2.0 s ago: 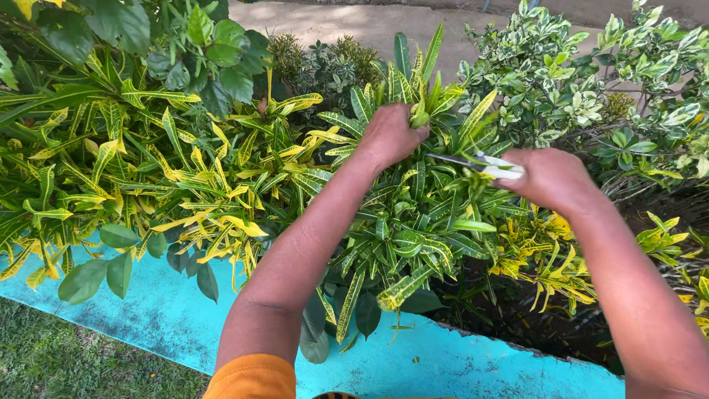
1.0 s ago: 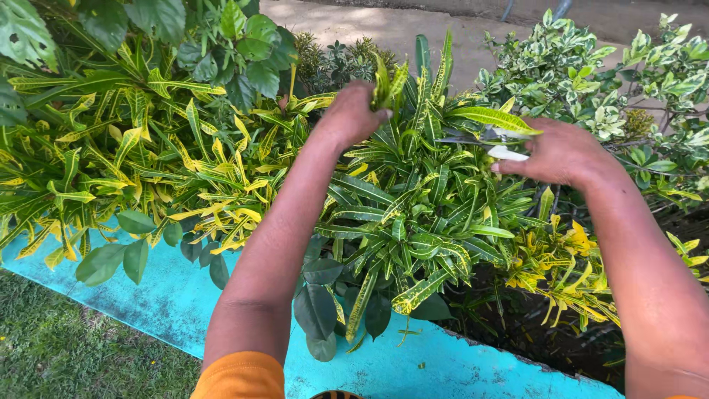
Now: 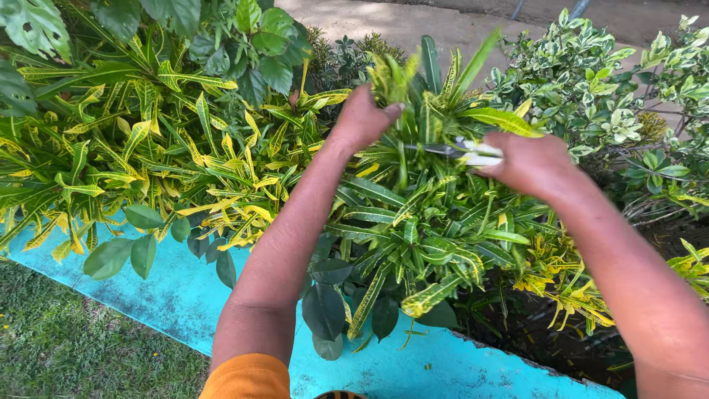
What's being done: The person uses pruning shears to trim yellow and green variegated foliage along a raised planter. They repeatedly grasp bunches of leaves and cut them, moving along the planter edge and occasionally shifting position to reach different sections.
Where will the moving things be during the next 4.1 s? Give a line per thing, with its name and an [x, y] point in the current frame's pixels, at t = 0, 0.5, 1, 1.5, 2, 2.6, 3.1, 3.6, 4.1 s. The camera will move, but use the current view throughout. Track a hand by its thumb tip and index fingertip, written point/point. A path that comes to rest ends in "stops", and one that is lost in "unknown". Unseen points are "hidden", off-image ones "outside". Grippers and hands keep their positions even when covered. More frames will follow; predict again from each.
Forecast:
white-handled pruning shears: [461, 151] [466, 147] [474, 132] [445, 152] [438, 148] [510, 178] [458, 206] [472, 192] [440, 195]
bunch of yellow-green leaf cuttings: [390, 84] [363, 124] [380, 136] [372, 111] [369, 139] [376, 150] [422, 172] [320, 211] [366, 188]
left hand: [400, 107]/[383, 94] [367, 154]/[353, 133] [404, 154]/[398, 135] [386, 126]/[372, 120] [386, 161]/[368, 134] [397, 171]/[393, 158] [428, 190]/[419, 175] [330, 241]/[312, 218] [394, 208]/[386, 190]
right hand: [479, 175]/[486, 151] [488, 179]/[500, 133] [493, 164]/[507, 111] [465, 170]/[475, 142] [468, 173]/[475, 126] [529, 214]/[544, 164] [481, 229]/[487, 202] [491, 227]/[495, 168] [471, 224]/[464, 181]

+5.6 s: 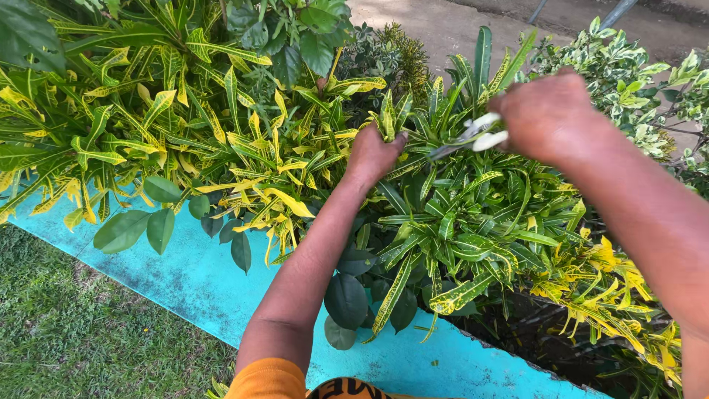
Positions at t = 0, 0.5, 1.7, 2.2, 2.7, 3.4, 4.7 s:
white-handled pruning shears: [468, 137] [443, 140] [545, 319] [451, 289] [473, 300] [458, 294] [424, 302]
bunch of yellow-green leaf cuttings: [389, 120] [393, 161] [372, 277] [384, 279] [385, 271] [395, 285] [379, 221]
left hand: [406, 135]/[389, 132] [390, 189]/[377, 178] [389, 295]/[383, 279] [410, 298]/[402, 282] [404, 286]/[402, 277] [411, 285]/[419, 292] [397, 253]/[373, 206]
right hand: [505, 153]/[499, 122] [479, 147]/[469, 125] [561, 352]/[561, 312] [453, 316]/[467, 285] [480, 327]/[485, 313] [457, 312]/[473, 288] [442, 311]/[415, 331]

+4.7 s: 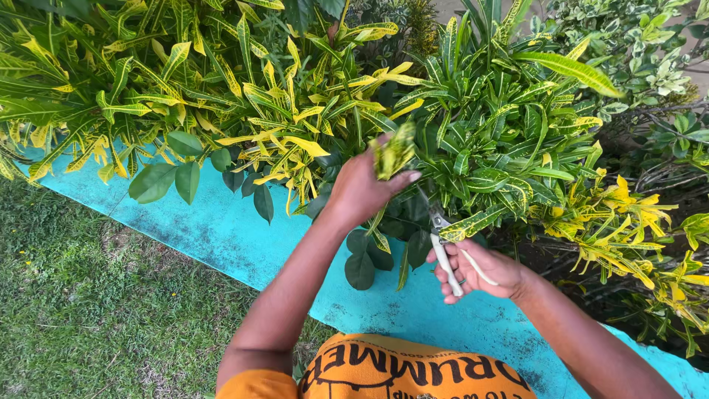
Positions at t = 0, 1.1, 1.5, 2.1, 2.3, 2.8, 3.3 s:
white-handled pruning shears: [439, 235] [394, 223] [427, 244] [418, 239] [418, 233] [419, 232] [355, 230]
bunch of yellow-green leaf cuttings: [393, 153] [377, 148] [358, 171] [392, 194] [384, 192] [390, 200] [306, 197]
left hand: [412, 181]/[387, 140] [386, 166]/[367, 166] [374, 181]/[365, 165] [404, 211]/[389, 186] [396, 209]/[390, 192] [393, 218]/[388, 196] [324, 209]/[322, 200]
right hand: [457, 240]/[432, 262] [407, 211]/[383, 237] [440, 255]/[421, 273] [424, 242]/[412, 260] [418, 245]/[414, 265] [421, 240]/[411, 257] [352, 242]/[351, 254]

